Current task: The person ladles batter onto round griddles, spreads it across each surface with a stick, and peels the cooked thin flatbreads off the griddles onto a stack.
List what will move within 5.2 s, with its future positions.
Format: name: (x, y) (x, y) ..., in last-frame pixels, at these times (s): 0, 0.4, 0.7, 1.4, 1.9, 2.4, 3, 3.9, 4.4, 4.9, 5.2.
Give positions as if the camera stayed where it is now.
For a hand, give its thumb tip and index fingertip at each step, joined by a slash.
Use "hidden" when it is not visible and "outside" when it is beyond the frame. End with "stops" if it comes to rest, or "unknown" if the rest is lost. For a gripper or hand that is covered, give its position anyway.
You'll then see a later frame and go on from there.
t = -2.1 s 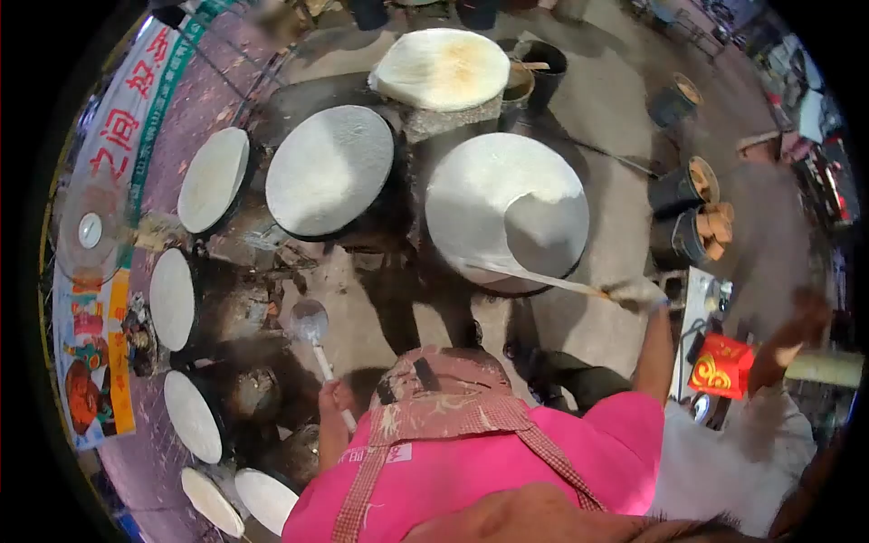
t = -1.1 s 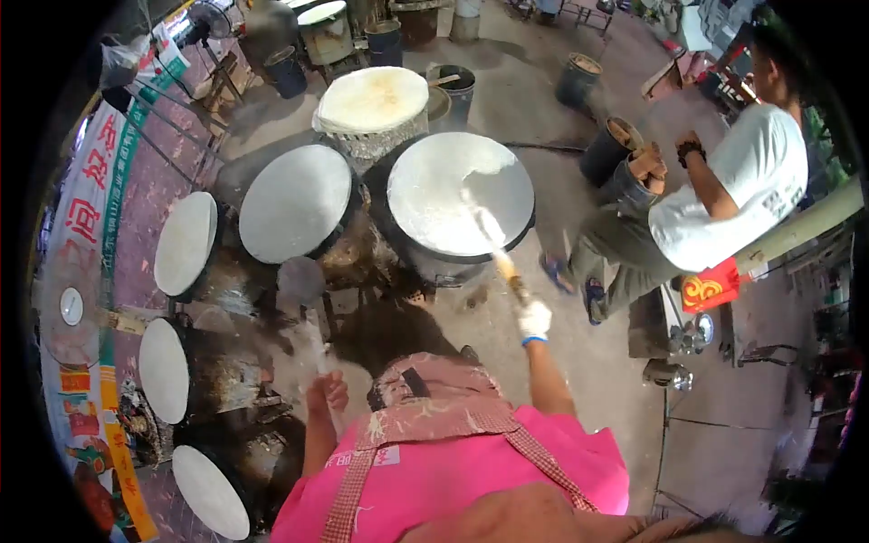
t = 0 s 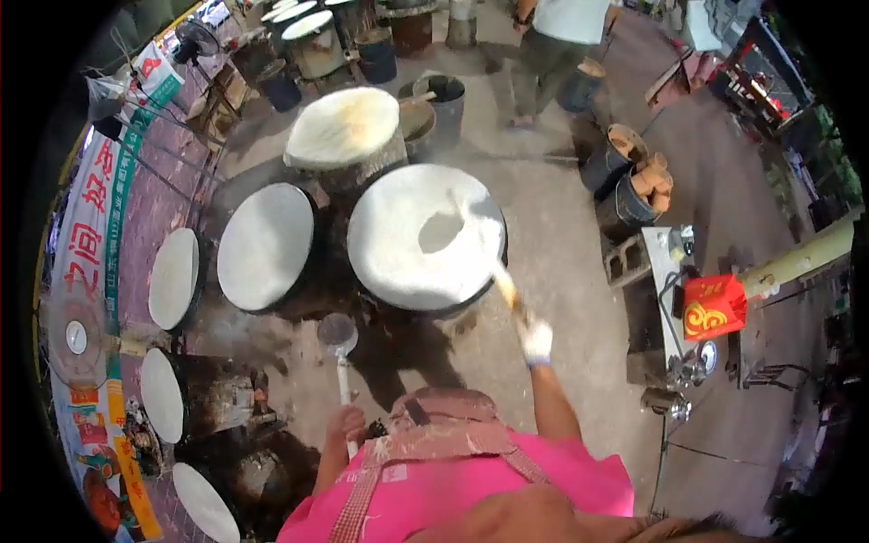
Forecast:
metal ladle with white handle: (342, 376) (345, 381) (321, 381) (326, 320) (378, 294) (302, 343) (246, 402) (192, 407) (197, 379) (205, 348) (205, 355)
long wooden spreading stick: (494, 266) (452, 257) (444, 291) (491, 283) (437, 306) (451, 288) (266, 353) (177, 323) (171, 121) (422, 87) (440, 96)
thin round flatbread: (174, 278) (174, 278) (174, 278) (174, 278) (174, 278) (174, 278) (174, 278) (167, 280) (161, 179) (344, 118) (358, 123)
left hand: (349, 403)/(344, 416) (349, 410)/(343, 423) (328, 403)/(322, 416) (332, 338)/(321, 352) (380, 310)/(378, 310) (298, 386)/(305, 365) (254, 411)/(256, 418) (198, 419)/(200, 430) (199, 393)/(199, 402) (218, 340)/(217, 347) (217, 348)/(218, 353)
right hand: (510, 308)/(515, 307) (473, 285)/(478, 286) (466, 323)/(469, 325) (503, 314)/(511, 311) (454, 355)/(463, 351) (461, 356)/(477, 338) (316, 370)/(316, 360) (183, 276)/(180, 274) (178, 152)/(183, 150) (381, 115)/(383, 120) (400, 124)/(403, 131)

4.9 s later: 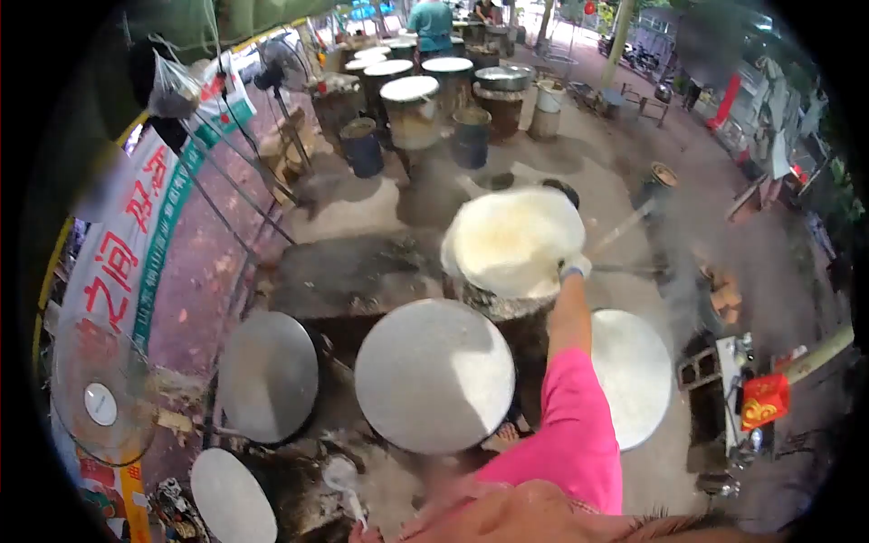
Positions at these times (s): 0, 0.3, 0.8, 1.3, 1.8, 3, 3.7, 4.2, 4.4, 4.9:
metal ladle with white handle: (353, 505) (358, 515) outside outside outside hidden hidden (241, 468) (208, 382) (215, 348)
long wooden spreading stick: (614, 233) (610, 237) (571, 463) outside outside hidden outside (305, 410) (270, 340) (254, 336)
thin round flatbread: (517, 242) (466, 229) stops
left hand: (372, 495)/(375, 506) (376, 506)/(382, 515) outside outside outside unknown
right hand: (565, 252)/(565, 256) (566, 258)/(564, 263) (318, 358)/(320, 356) outside outside unknown

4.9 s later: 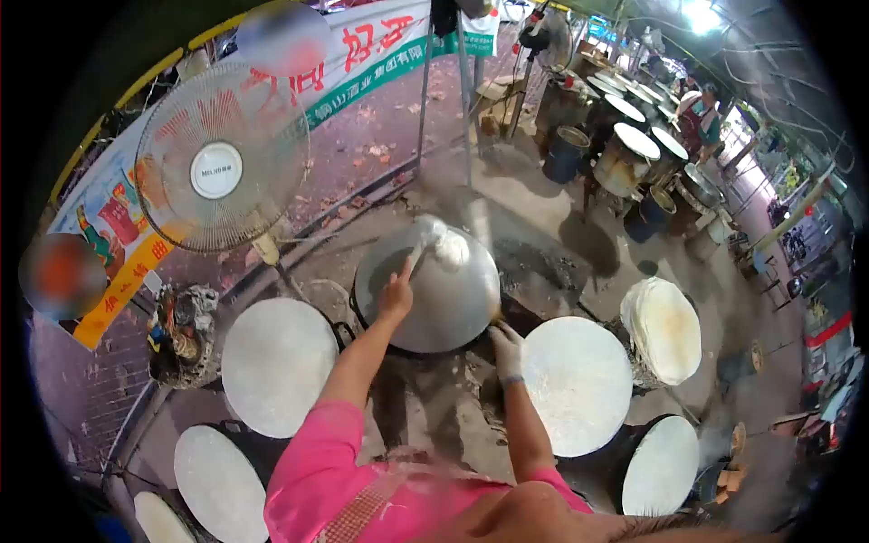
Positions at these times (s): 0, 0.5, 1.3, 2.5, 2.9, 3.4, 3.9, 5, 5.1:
metal ladle with white handle: (411, 261) (347, 321) (340, 352) (329, 394) (319, 407) (315, 417) (301, 437) (280, 462) (289, 453)
long wooden spreading stick: (482, 292) (473, 281) (437, 269) (430, 299) (425, 293) (422, 300) (454, 327) (453, 338) (398, 355)
left hand: (402, 285)/(406, 257) (341, 355)/(337, 327) (341, 388)/(331, 360) (351, 422)/(334, 405) (344, 437)/(325, 421) (343, 447)/(328, 434) (326, 465)/(305, 448) (296, 489)/(299, 490) (302, 484)/(300, 475)
right hand: (500, 335)/(502, 327) (476, 316)/(479, 313) (468, 310)/(465, 312) (485, 315)/(481, 314) (475, 301)/(469, 297) (479, 295)/(473, 293) (517, 327)/(520, 330) (449, 377)/(452, 369) (434, 390)/(439, 380)

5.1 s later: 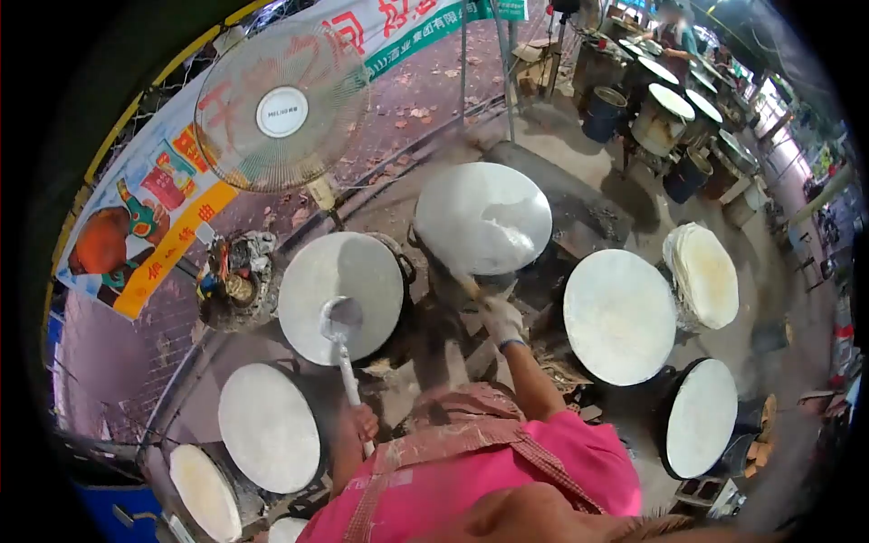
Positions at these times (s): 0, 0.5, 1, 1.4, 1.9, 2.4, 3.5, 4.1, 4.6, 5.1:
metal ladle with white handle: (348, 372) (369, 351) (378, 347) (352, 359) (363, 342) (430, 249) (488, 405) (475, 409) (424, 411) (397, 451)
long wooden spreading stick: (459, 276) (526, 257) (539, 197) (551, 226) (531, 222) (557, 224) (662, 387) (690, 320) (574, 228) (422, 277)
left hand: (358, 404)/(357, 396) (378, 385)/(378, 381) (387, 381)/(379, 367) (358, 385)/(356, 399) (365, 361)/(359, 378) (439, 263)/(432, 268) (476, 408)/(470, 424) (461, 419)/(463, 437) (413, 426)/(408, 450) (401, 465)/(411, 468)
right hand: (493, 308)/(498, 300) (534, 303)/(536, 300) (547, 234)/(547, 236) (535, 268)/(528, 272) (545, 249)/(546, 247) (559, 273)/(561, 268) (629, 426)/(631, 422) (664, 375)/(665, 367) (539, 284)/(540, 281) (467, 328)/(468, 315)

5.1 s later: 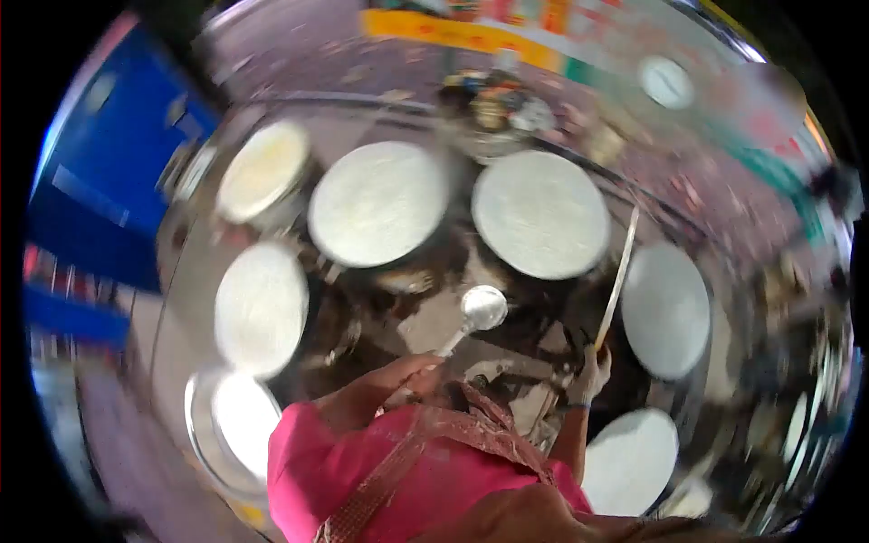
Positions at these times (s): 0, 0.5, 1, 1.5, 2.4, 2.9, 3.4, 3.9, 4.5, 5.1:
metal ladle with white handle: (451, 345) (336, 429) (286, 473) (302, 493) (288, 441) (259, 412) (258, 455) (290, 466) (235, 477) (135, 537)
long wooden spreading stick: (616, 285) (384, 296) (329, 378) (257, 401) (181, 111) (312, 117) (221, 263) (248, 430) (246, 434) (124, 448)
thin round flatbread: (261, 308) (261, 308) (261, 308) (263, 315) (210, 174) (274, 169) stops
left hand: (437, 355)/(440, 366) (344, 440)/(343, 460) (296, 482)/(301, 499) (312, 503)/(319, 514) (298, 450)/(307, 461) (268, 423)/(271, 430) (267, 460)/(275, 466) (290, 465)/(292, 464) (229, 471)/(232, 473) (142, 539)/(137, 531)
right hand: (594, 348)/(601, 342) (440, 330)/(449, 321) (372, 397)/(384, 383) (281, 377)/(271, 360) (189, 129)/(194, 126) (307, 155)/(313, 156) (250, 248)/(253, 240) (248, 415)/(249, 404) (259, 436)/(261, 421) (158, 442)/(153, 438)

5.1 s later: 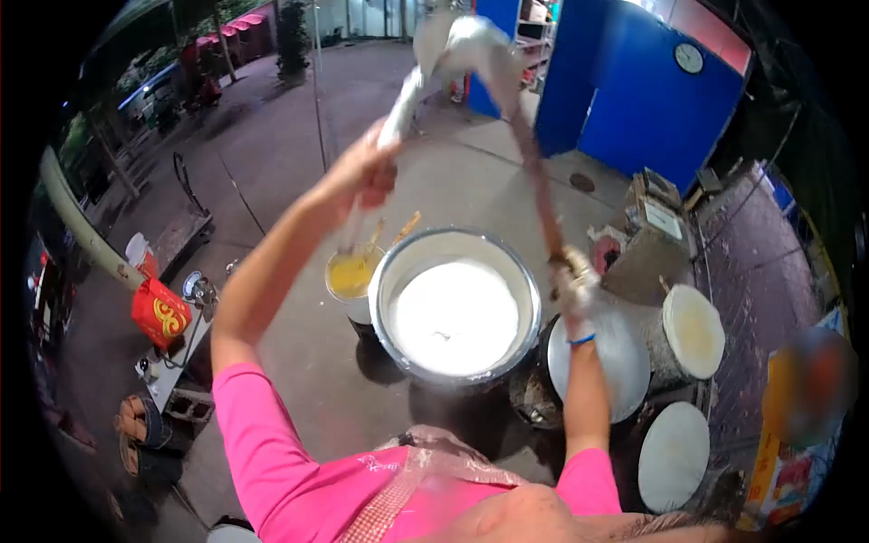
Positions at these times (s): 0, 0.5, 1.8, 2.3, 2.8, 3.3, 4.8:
metal ladle with white handle: (398, 119) (481, 267) (634, 305) (533, 340) (523, 338) (500, 369) (443, 406)
long wooden spreading stick: (535, 176) (526, 311) (640, 389) (621, 354) (651, 393) (624, 357) (623, 333)
left hand: (402, 141)/(405, 129) (469, 286)/(475, 286) (614, 328)/(627, 301) (511, 360)/(524, 337) (505, 364)/(510, 335) (492, 403)/(491, 385) (446, 438)/(439, 421)
right hand: (556, 263)/(555, 250) (533, 388)/(535, 387) (621, 422)/(621, 424) (604, 385)/(602, 387) (638, 407)/(633, 404) (627, 400)/(625, 408) (642, 370)/(636, 367)

